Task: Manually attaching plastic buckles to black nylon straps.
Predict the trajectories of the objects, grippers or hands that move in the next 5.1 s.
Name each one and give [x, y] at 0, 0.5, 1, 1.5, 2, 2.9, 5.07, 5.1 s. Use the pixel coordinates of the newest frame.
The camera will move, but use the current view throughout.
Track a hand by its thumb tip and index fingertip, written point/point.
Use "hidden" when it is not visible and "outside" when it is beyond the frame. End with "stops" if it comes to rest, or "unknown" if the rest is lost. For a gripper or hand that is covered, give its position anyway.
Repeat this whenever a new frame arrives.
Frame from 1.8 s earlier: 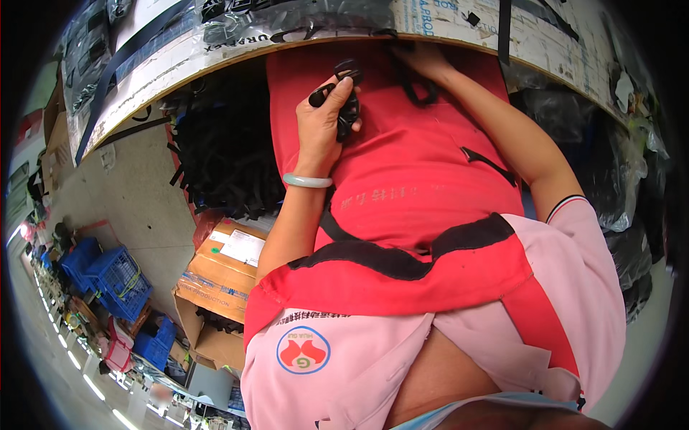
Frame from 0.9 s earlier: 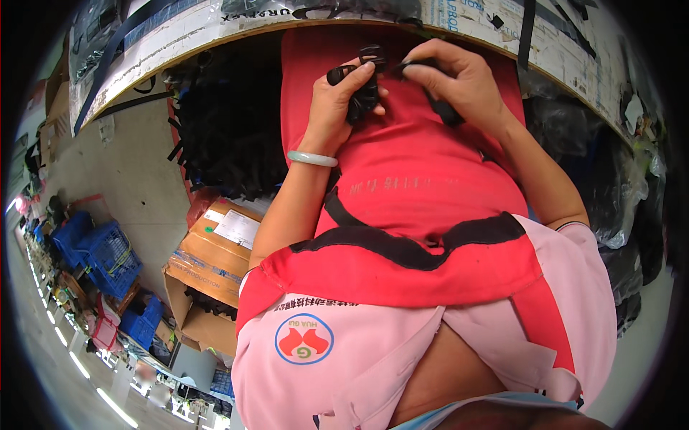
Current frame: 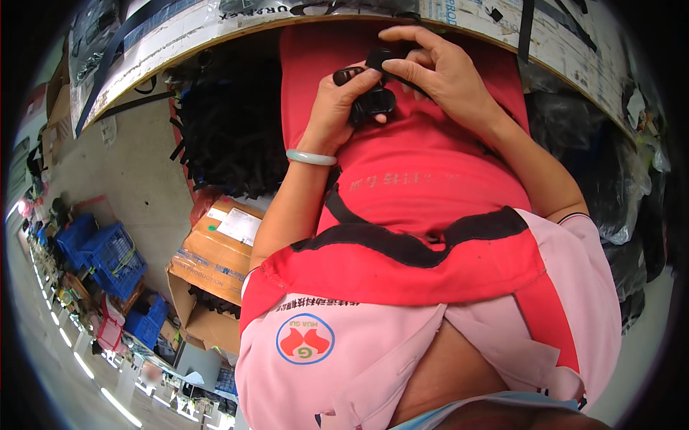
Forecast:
handful of black plastic buckles: [369, 98] [355, 101] [346, 90] [350, 85] [356, 86] [361, 101] [356, 88] [357, 88]
black nylon strap: [405, 80] [409, 93] [389, 142] [394, 126] [396, 99] [410, 87] stops
left hand: [374, 72]/[383, 68] [334, 54]/[380, 65] [330, 55]/[353, 55] [327, 53]/[348, 51] [335, 52]/[362, 55] [358, 65]/[381, 62] [367, 70]/[363, 56] [368, 70]/[365, 57]
right hand: [393, 65]/[391, 60] [399, 78]/[394, 77] [379, 139]/[379, 130] [371, 119]/[370, 117] [383, 91]/[379, 81] [391, 71]/[384, 69] [386, 42]/[376, 52] [383, 44]/[373, 56]

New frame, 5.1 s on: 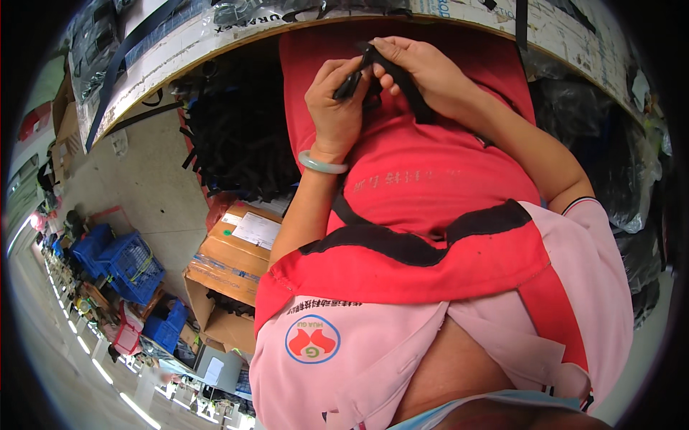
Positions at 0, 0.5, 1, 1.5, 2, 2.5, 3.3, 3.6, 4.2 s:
handful of black plastic buckles: [357, 88] [357, 110] [359, 109] [367, 110] [376, 112] [379, 118] [373, 114] [358, 107] [357, 98]
black nylon strap: [407, 86] [408, 88] [408, 88] [386, 76] [395, 81] [396, 70] hidden hidden hidden
left hand: [368, 70]/[363, 57] [358, 72]/[379, 70] [346, 66]/[374, 76] [366, 73]/[376, 80] [378, 76]/[380, 64] [385, 85]/[388, 73] [372, 81]/[376, 75] [346, 71]/[374, 74] [358, 68]/[370, 79]
right hand: [379, 43]/[372, 55] [388, 62]/[378, 55] [386, 69]/[377, 62] [394, 65]/[386, 58] [399, 76]/[401, 67] [399, 47]/[404, 59] [323, 80]/[322, 66] [348, 42]/[347, 45] [497, 38]/[485, 22]

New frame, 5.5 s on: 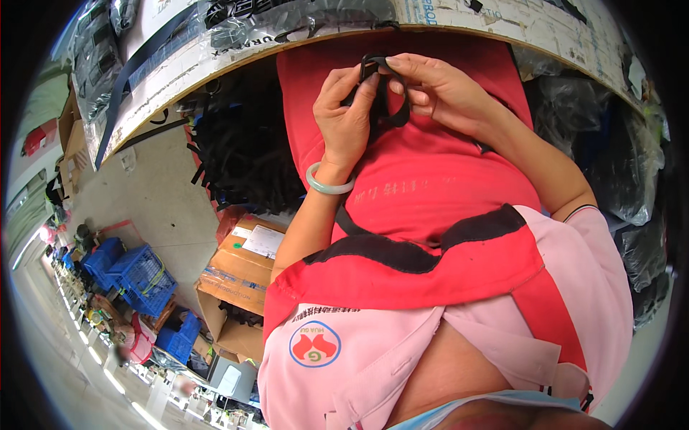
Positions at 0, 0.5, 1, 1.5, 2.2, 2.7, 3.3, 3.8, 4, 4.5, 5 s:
handful of black plastic buckles: [368, 102] [363, 115] [362, 111] [355, 132] [330, 146] [351, 125] [352, 111] [350, 114] [354, 108] stops
black nylon strap: [398, 99] [386, 84] [384, 84] [371, 99] hidden hidden hidden hidden hidden hidden hidden
left hand: [375, 79]/[373, 65] [369, 86]/[369, 71] [357, 72]/[361, 67] [361, 101]/[365, 94] [310, 105]/[326, 95] [352, 100]/[361, 92] [355, 89]/[362, 94] [354, 94]/[361, 101] [358, 90]/[366, 99] stops
right hand: [398, 60]/[391, 75] [388, 66]/[378, 66] [390, 75]/[389, 65] [380, 73]/[381, 85] [346, 141]/[330, 136] [371, 103]/[367, 101] outside unknown

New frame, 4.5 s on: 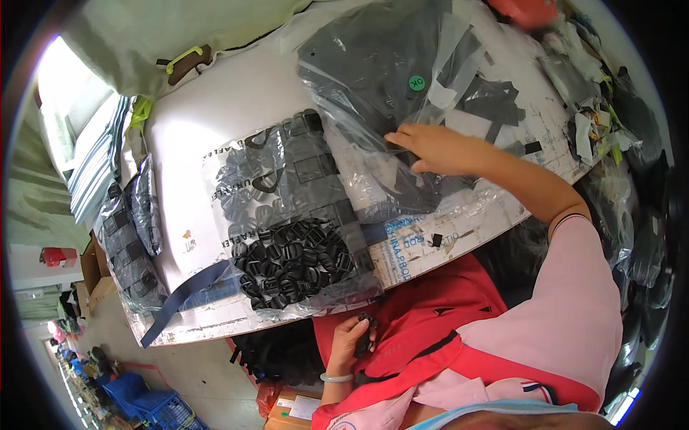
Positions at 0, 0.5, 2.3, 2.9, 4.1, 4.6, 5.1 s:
handful of black plastic buckles: [365, 335] [363, 340] [426, 251] [428, 249] [422, 222] [417, 263] [351, 354]
large clear plastic bag: [388, 102] [384, 110] [439, 139] [429, 101] hidden [390, 90] [339, 215]
pile of black nylon straps: [388, 81] [378, 96] [438, 146] [443, 139] [419, 137] stops
left hand: [365, 322]/[372, 326] [364, 325]/[372, 331] [442, 230]/[438, 241] [442, 230]/[440, 237] [422, 194]/[427, 196] [426, 243]/[425, 251] [350, 330]/[346, 325]
right hand: [405, 155]/[389, 139] [346, 8]/[348, 3] outside outside unknown

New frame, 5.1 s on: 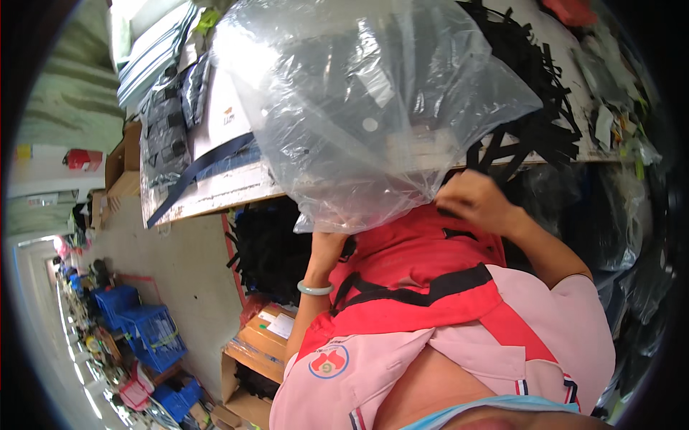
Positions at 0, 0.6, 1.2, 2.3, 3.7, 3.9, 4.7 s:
handful of black plastic buckles: [347, 247] [280, 213] [293, 209] [289, 191] [420, 205] [450, 229] [452, 219]
large clear plastic bag: [366, 113] [356, 107] [350, 105] [346, 100] hidden [633, 233] [603, 224]
left hand: [351, 220]/[349, 217] [279, 204]/[280, 191] [296, 202]/[299, 200] [280, 174]/[285, 166] [433, 184]/[442, 186] [463, 214]/[466, 217] [459, 208]/[458, 214]
right hand: [446, 207]/[443, 197] [483, 67]/[491, 42] [483, 89]/[494, 59] [456, 24]/[455, 16] unknown

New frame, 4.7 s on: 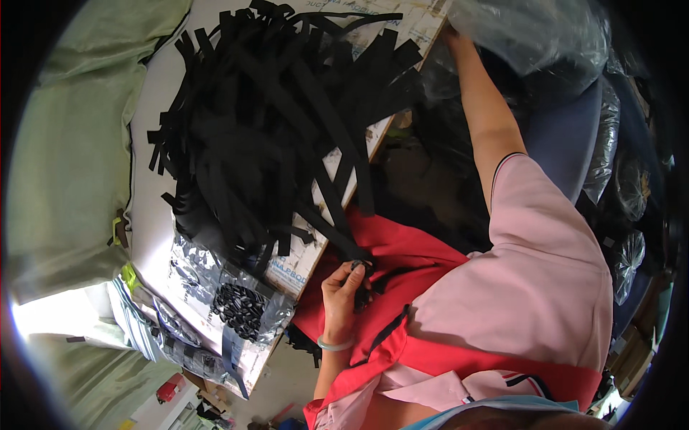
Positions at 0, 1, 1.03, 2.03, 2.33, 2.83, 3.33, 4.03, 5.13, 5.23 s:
handful of black plastic buckles: [362, 284] [360, 274] [359, 274] [361, 269] [365, 271] [354, 284] [337, 305] [354, 318] [343, 330] [346, 326]
large clear plastic bag: [527, 41] [532, 51] [522, 53] [521, 44] [542, 33] [502, 49] stops
pile of black nylon straps: [269, 129] [269, 129] [269, 129] [269, 129] [269, 129] [269, 129] [281, 156] [272, 222] stops
left hand: [358, 270]/[366, 269] [363, 257]/[366, 261] [362, 259]/[366, 263] [362, 252]/[366, 257] [367, 255]/[372, 256] [351, 267]/[358, 266] [330, 291]/[336, 289] [354, 311]/[357, 308] [337, 319]/[342, 314] [339, 320]/[344, 315]
right hand: [429, 19]/[433, 7] [451, 59]/[449, 49] [448, 46]/[447, 40] [440, 17]/[432, 16] [438, 34]/[443, 27] [369, 161]/[341, 149] [290, 186]/[271, 176] [326, 234]/[314, 227] [326, 320]/[328, 316] [331, 315]/[328, 312]

